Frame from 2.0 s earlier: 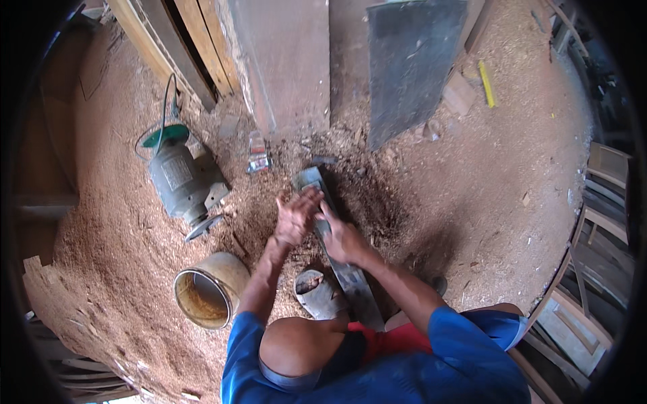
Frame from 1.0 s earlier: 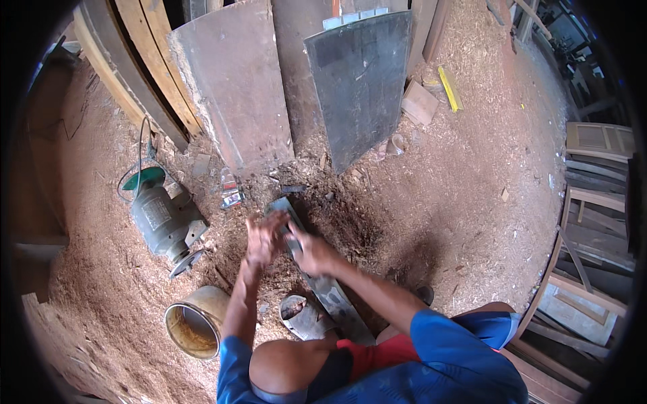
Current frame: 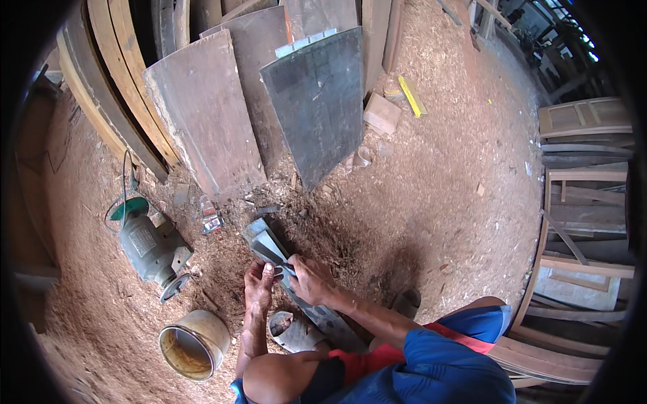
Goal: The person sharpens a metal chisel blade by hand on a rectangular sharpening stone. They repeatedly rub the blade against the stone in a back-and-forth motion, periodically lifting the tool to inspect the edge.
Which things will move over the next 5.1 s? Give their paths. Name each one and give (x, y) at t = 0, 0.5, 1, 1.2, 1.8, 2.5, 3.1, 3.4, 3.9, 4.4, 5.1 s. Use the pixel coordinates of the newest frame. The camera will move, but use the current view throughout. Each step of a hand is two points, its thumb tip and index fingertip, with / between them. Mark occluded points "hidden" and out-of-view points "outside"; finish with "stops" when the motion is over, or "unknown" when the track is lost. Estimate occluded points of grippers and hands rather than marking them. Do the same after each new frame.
metal chisel with dark handle: (287, 269) (300, 280) (286, 252) (285, 260) (298, 279) (293, 287) (292, 289) (291, 289) (290, 289) (292, 289) (304, 286)
left hand: (269, 265)/(271, 260) (261, 264)/(266, 263) (269, 256)/(258, 239) (284, 265)/(276, 240) (295, 292)/(289, 266) (267, 274)/(256, 265) (270, 271)/(265, 259) (273, 271)/(270, 256) (272, 273)/(270, 258) (275, 274)/(264, 256) (268, 268)/(255, 252)
right hand: (292, 276)/(295, 265) (303, 287)/(292, 263) (293, 258)/(284, 237) (291, 264)/(285, 245) (308, 289)/(302, 269) (299, 296)/(291, 273) (296, 292)/(289, 297) (294, 292)/(285, 298) (293, 294)/(285, 300) (297, 300)/(292, 292) (297, 277)/(288, 256)

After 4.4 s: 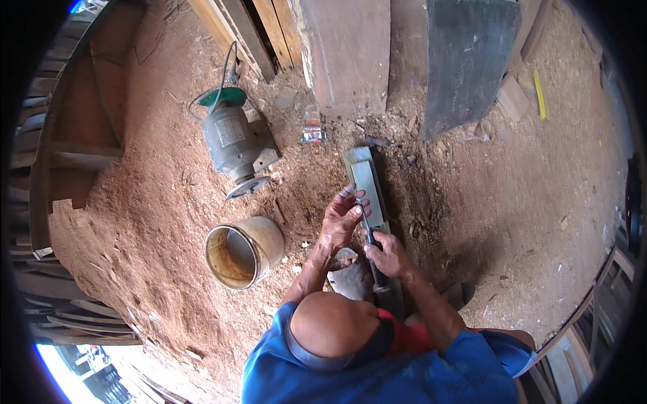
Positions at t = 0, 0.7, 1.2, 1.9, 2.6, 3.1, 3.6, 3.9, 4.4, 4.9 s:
metal chisel with dark handle: (369, 231) (383, 233) (374, 203) (377, 245) (384, 189) (375, 220) (375, 232) (370, 229) (361, 237) (363, 235)
left hand: (359, 209)/(354, 187) (354, 200)/(347, 179) (369, 196)/(370, 177) (372, 235)/(371, 217) (355, 196)/(341, 168) (370, 225)/(372, 195) (354, 216)/(335, 195) (341, 197)/(345, 199) (347, 210)/(348, 190) (349, 210)/(350, 193)
right hand: (369, 244)/(367, 233) (380, 221)/(379, 196) (374, 218)/(378, 188) (376, 246)/(380, 218) (390, 201)/(391, 173) (387, 229)/(381, 200) (374, 243)/(377, 216) (372, 239)/(377, 223) (363, 246)/(361, 246) (363, 245)/(361, 246)

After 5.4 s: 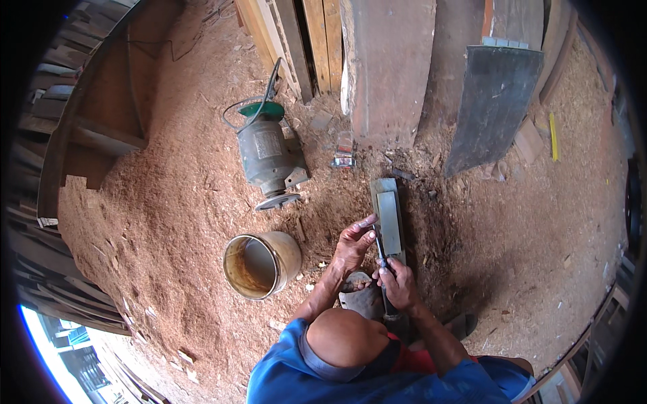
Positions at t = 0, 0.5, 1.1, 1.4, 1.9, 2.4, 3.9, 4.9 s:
metal chisel with dark handle: (383, 261) (385, 260) (397, 250) (396, 274) (390, 279) (393, 283) (391, 272) (387, 252)
left hand: (372, 234)/(372, 219) (372, 234)/(373, 216) (371, 219)/(365, 200) (385, 264)/(396, 245) (384, 257)/(389, 246) (389, 268)/(393, 254) (395, 252)/(395, 234) (390, 243)/(393, 224)
right hand: (383, 268)/(380, 274) (385, 268)/(382, 272) (397, 262)/(399, 235) (393, 282)/(404, 255) (391, 288)/(396, 258) (391, 298)/(400, 266) (397, 277)/(405, 248) (389, 271)/(400, 240)

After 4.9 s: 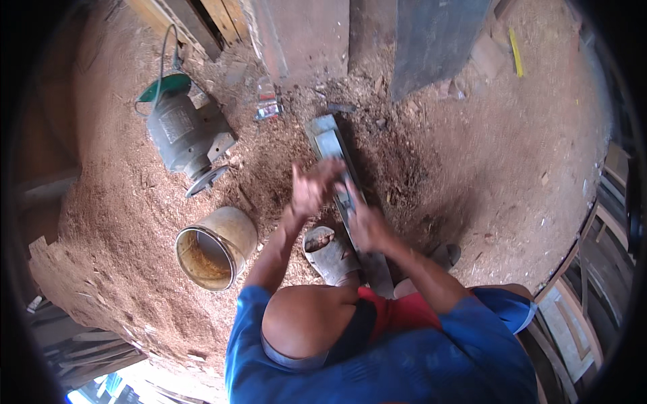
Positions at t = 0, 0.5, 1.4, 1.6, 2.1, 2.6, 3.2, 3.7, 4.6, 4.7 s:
metal chisel with dark handle: (345, 198) (347, 175) (355, 216) (349, 165) (345, 177) (346, 180) (363, 227) (363, 229) (351, 194) (362, 232)
left hand: (346, 187)/(345, 165) (345, 171)/(339, 148) (353, 206)/(347, 183) (343, 166)/(334, 144) (346, 179)/(338, 157) (344, 175)/(336, 155) (356, 210)/(353, 188) (357, 216)/(354, 195) (351, 190)/(344, 168) (358, 218)/(355, 198)
right hand: (352, 218)/(356, 182) (354, 199)/(353, 167) (360, 227)/(361, 193) (351, 195)/(344, 167) (353, 200)/(351, 167) (352, 204)/(352, 173) (366, 229)/(365, 195) (364, 235)/(364, 201) (359, 219)/(356, 190) (364, 240)/(367, 206)

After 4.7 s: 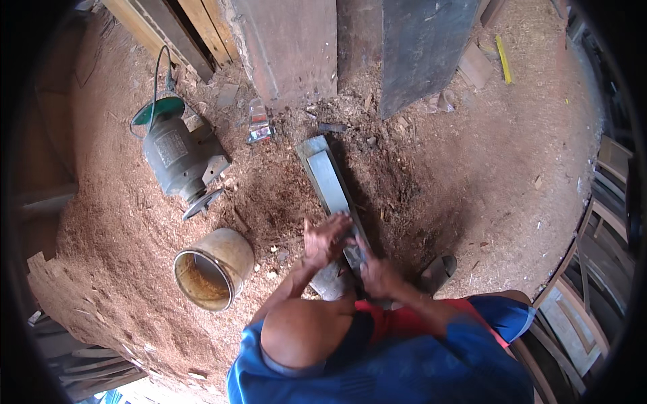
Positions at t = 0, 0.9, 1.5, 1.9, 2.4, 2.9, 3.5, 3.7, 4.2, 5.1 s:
metal chisel with dark handle: (357, 249) (345, 215) (343, 156) (342, 205) (344, 207) (344, 185) (345, 215) (344, 220) (346, 229) (345, 223)
left hand: (353, 236)/(348, 217) (342, 213)/(335, 191) (290, 159)/(278, 143) (326, 189)/(332, 188) (312, 185)/(318, 185) (327, 185)/(319, 156) (342, 222)/(339, 192) (342, 228)/(339, 199) (337, 238)/(327, 210) (300, 194)/(314, 188)
right hand: (359, 257)/(361, 224) (352, 236)/(348, 201) (358, 194)/(362, 163) (354, 219)/(353, 189) (363, 223)/(350, 193) (352, 193)/(343, 166) (354, 224)/(348, 198) (354, 231)/(348, 203) (355, 242)/(344, 213) (348, 231)/(346, 217)

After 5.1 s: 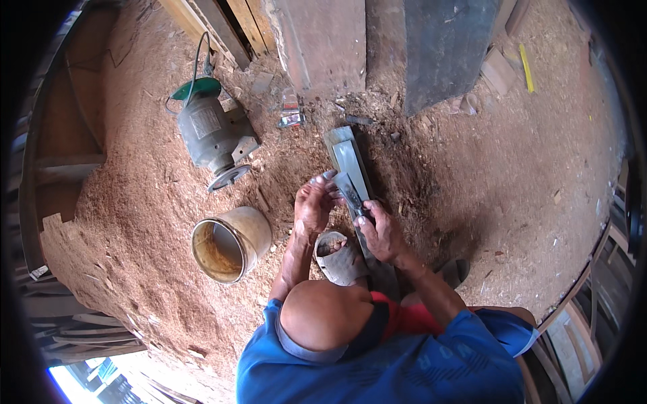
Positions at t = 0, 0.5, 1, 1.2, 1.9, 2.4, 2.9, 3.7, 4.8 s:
metal chisel with dark handle: (360, 211) (349, 214) (356, 214) (354, 214) (370, 205) (374, 195) (370, 201) (367, 207) (358, 212)
left hand: (319, 179)/(333, 175) (340, 190)/(338, 170) (344, 189)/(343, 171) (343, 189)/(344, 172) (220, 225)/(220, 215) (233, 231)/(236, 240) (290, 211)/(278, 194) (313, 161)/(325, 153) (334, 187)/(337, 161)
right hand: (362, 219)/(362, 206) (352, 222)/(342, 222) (356, 220)/(348, 221) (356, 221)/(347, 221) (369, 212)/(365, 212) (375, 205)/(371, 206) (373, 213)/(374, 200) (374, 221)/(373, 204) (364, 226)/(356, 219)

